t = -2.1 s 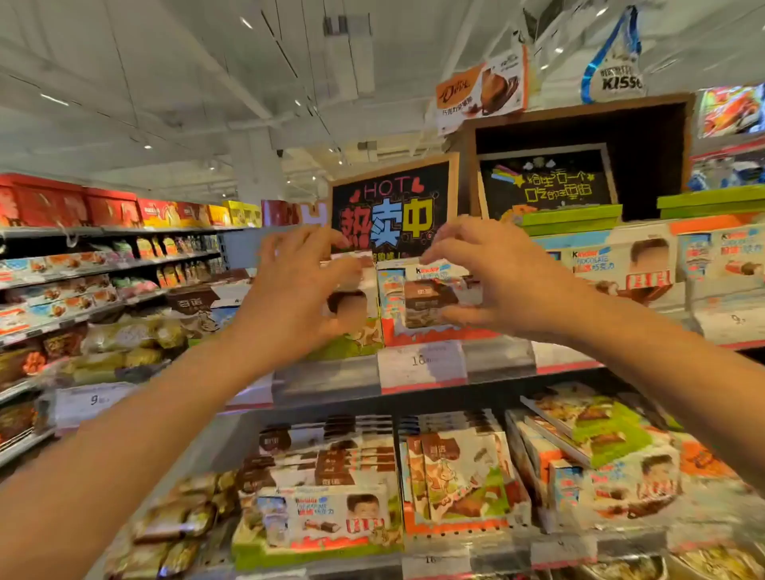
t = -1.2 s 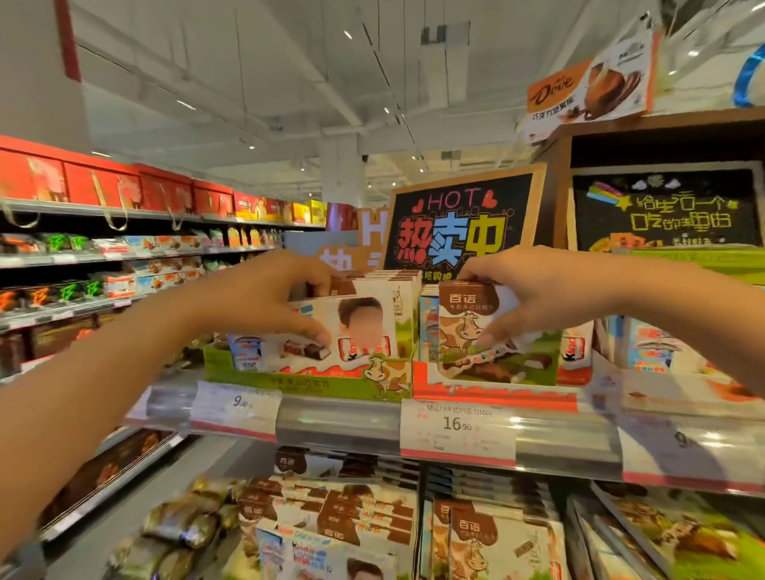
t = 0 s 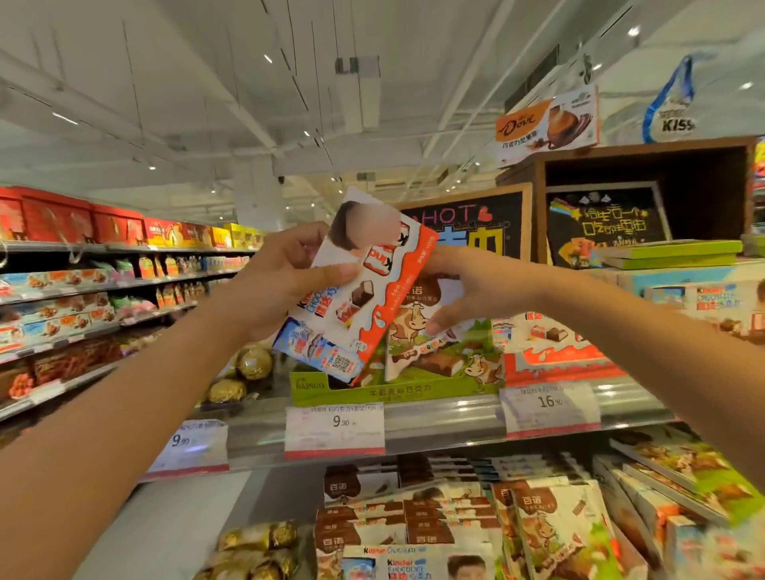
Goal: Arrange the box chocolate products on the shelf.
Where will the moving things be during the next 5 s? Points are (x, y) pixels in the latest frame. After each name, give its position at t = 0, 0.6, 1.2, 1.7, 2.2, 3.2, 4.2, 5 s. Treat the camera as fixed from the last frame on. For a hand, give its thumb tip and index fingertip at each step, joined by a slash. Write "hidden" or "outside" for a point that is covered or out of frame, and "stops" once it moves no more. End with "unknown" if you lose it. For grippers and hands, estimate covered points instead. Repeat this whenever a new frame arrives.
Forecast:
white and red Kinder chocolate box: (355, 287) (413, 304) (571, 267) (553, 291) (566, 314) (553, 332) stops
green and white cow chocolate box: (436, 329) (460, 356) (450, 329) (453, 326) (456, 331) (450, 334) stops
stack of green cow chocolate boxes: (669, 254) (669, 254) (669, 254) (669, 254) (669, 254) (669, 254) (665, 246) (674, 203)
stack of green cow chocolate boxes: outside outside outside outside outside outside (725, 248) (716, 231)
left hand: (357, 273)/(364, 249) (430, 286)/(431, 277) (460, 317)/(456, 282) (471, 294)/(442, 284) (473, 336)/(454, 290) (644, 279)/(618, 263) (726, 237)/(633, 240) (674, 189)/(672, 183)
right hand: (421, 329)/(393, 279) (451, 248)/(419, 197) (605, 234)/(581, 226) (591, 268)/(582, 259) (599, 292)/(570, 272) (714, 257)/(686, 232) outside outside

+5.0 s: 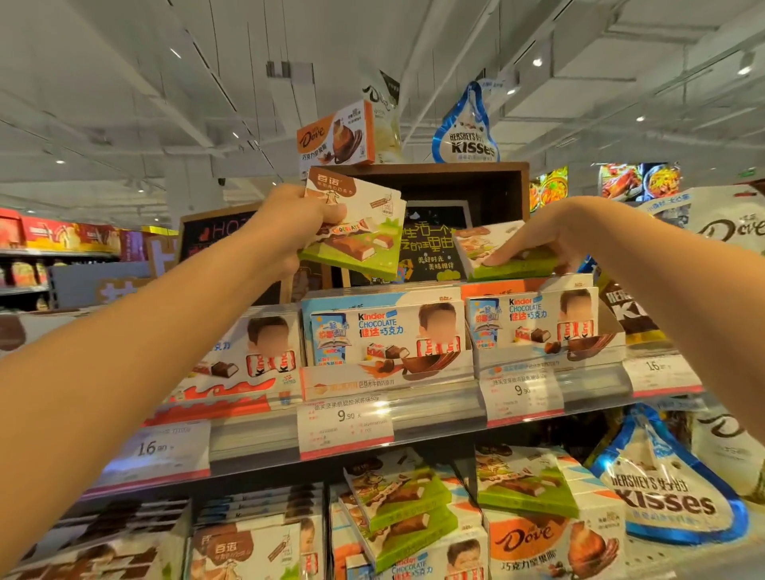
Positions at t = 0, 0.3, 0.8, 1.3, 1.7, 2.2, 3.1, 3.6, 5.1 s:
stack of green cow chocolate boxes: (353, 224) (308, 231) (106, 209) outside outside outside outside outside outside
stack of green cow chocolate boxes: (504, 250) (493, 239) (359, 206) (220, 220) (184, 227) (188, 244) (108, 216) (42, 204) (19, 216)
left hand: (347, 209)/(344, 204) (302, 215)/(297, 212) (109, 179)/(107, 191) outside outside outside outside outside outside
right hand: (483, 273)/(512, 267) (494, 251)/(504, 244) (346, 206)/(345, 212) (152, 218)/(150, 226) (76, 226)/(57, 219) (62, 252)/(53, 243) (4, 233)/(33, 213) (92, 305)/(84, 321) (261, 192)/(262, 199)

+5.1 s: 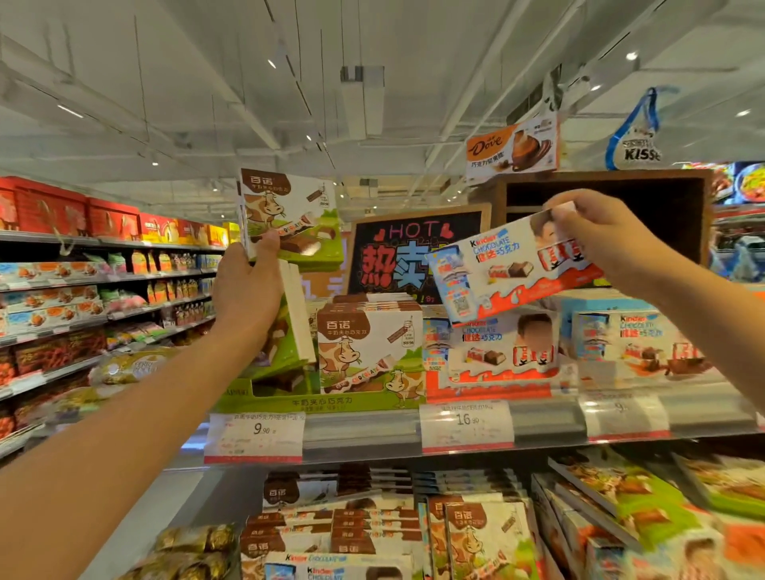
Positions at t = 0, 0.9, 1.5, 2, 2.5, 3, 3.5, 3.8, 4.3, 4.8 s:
stack of green cow chocolate boxes: (285, 325) (281, 329) (284, 332) (279, 325) (265, 325) (270, 356) stops
stack of green cow chocolate boxes: (290, 219) (287, 223) (297, 225) (325, 221) (370, 224) (394, 230) (370, 267) (367, 267) (364, 289) (368, 293)
white and red Kinder chocolate box: (516, 263) (496, 332) (487, 352) stops
left hand: (272, 221)/(274, 252) (263, 230)/(271, 254) (272, 231)/(278, 244) (271, 208)/(295, 246) (277, 303)/(284, 278) (357, 366)/(363, 295) (359, 359)/(362, 314) (349, 350)/(344, 313) (350, 350)/(351, 262) (363, 351)/(366, 270)
right hand: (552, 204)/(536, 209) (533, 300)/(540, 294) (471, 258)/(471, 235) (328, 220)/(330, 210) (375, 216)/(383, 201) (396, 224)/(422, 158) (380, 268)/(382, 224) (374, 262)/(379, 230) (384, 284)/(364, 262) (391, 264)/(379, 245)

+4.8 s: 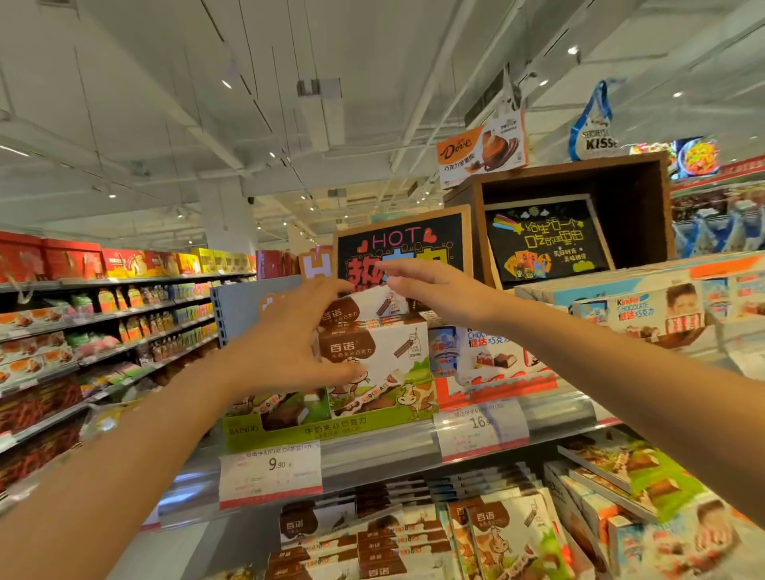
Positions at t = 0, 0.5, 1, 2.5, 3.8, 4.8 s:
stack of green cow chocolate boxes: (365, 307) (334, 308) (334, 308) (334, 308) (334, 308) hidden
white and red Kinder chocolate box: (639, 315) (639, 315) (651, 320) (515, 337) stops
white and red Kinder chocolate box: (735, 295) (735, 295) (735, 303) (615, 222) (502, 235) (504, 283)
left hand: (373, 369)/(363, 286) (513, 312)/(495, 283) (661, 312)/(644, 290) (517, 332)/(513, 308) (509, 343)/(497, 319) (513, 289)/(444, 308)
right hand: (387, 277)/(371, 259) (570, 263)/(555, 259) (735, 283)/(717, 272) (606, 184)/(582, 168) (494, 201)/(480, 191) (476, 284)/(447, 274)

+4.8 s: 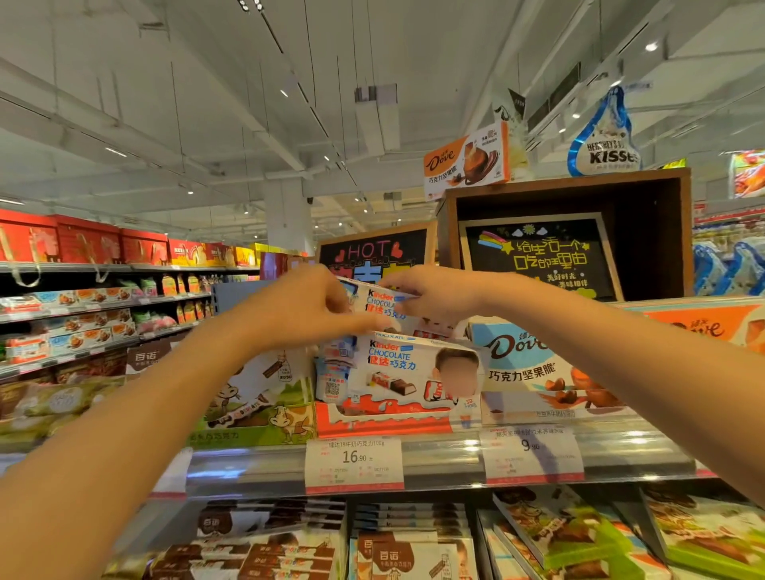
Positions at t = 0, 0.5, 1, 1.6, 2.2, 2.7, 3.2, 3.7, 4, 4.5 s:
white and red Kinder chocolate box: (394, 311) (391, 313) (389, 325) (459, 323) stops
blue and white Dove box: (550, 365) (550, 365) (550, 365) (550, 365) (554, 362) (575, 363) (566, 310) (475, 236) (489, 239) (542, 239)
orange and white Dove box: (711, 335) (711, 335) (711, 335) (711, 335) (762, 352) (758, 353) outside (652, 313) (582, 335) (577, 365)
left hand: (390, 320)/(342, 331) (345, 301)/(365, 279) (361, 315)/(370, 316) (514, 301)/(505, 304) (575, 352)/(552, 328) (579, 362)/(579, 344) (571, 301)/(546, 291) (474, 223)/(459, 209) (484, 231)/(469, 209) (533, 227)/(516, 203)
right hand: (393, 308)/(371, 294) (446, 315)/(433, 310) (441, 327)/(430, 323) (607, 284)/(586, 290) (732, 345)/(721, 318) (733, 343)/(705, 316) outside/(741, 236) (627, 298)/(598, 270) (559, 312)/(542, 291) (572, 336)/(553, 317)

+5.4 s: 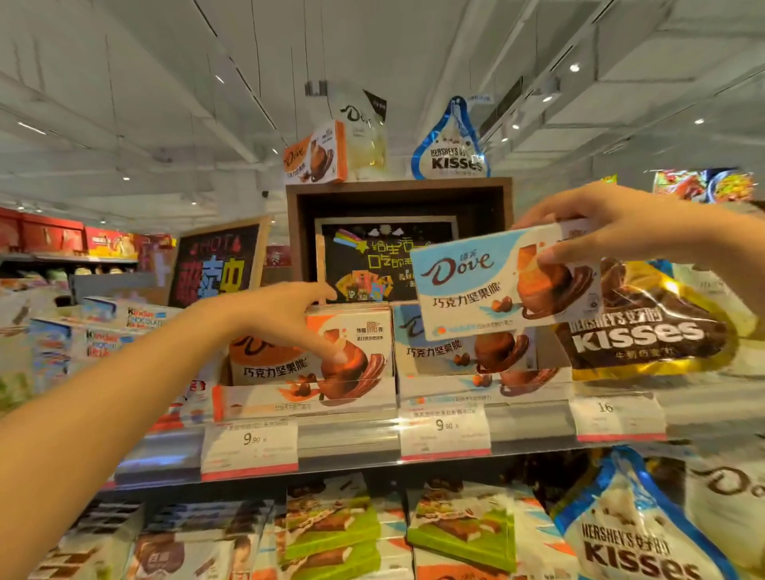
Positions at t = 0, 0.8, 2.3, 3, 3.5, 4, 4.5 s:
blue and white Dove box: (508, 280) (473, 345) (463, 346) stops
orange and white Dove box: (311, 356) (310, 348) (295, 360) (295, 360) (295, 360) (295, 360) hidden
orange and white Dove box: hidden hidden (455, 268) (368, 294) (300, 346) (303, 329) (311, 358)
blue and white Dove box: hidden hidden (350, 302) (287, 207) (226, 197) (227, 207) (253, 228)
left hand: (352, 364)/(343, 305) (349, 370)/(363, 322) (354, 300)/(339, 315) (286, 165)/(281, 172) (234, 139)/(229, 156) (235, 142)/(240, 156) (263, 166)/(269, 185)
right hand: (536, 254)/(512, 236) (453, 319)/(455, 261) (463, 228)/(462, 256) (333, 233)/(371, 231) (281, 317)/(316, 310) (299, 320)/(284, 286) (317, 347)/(304, 312)

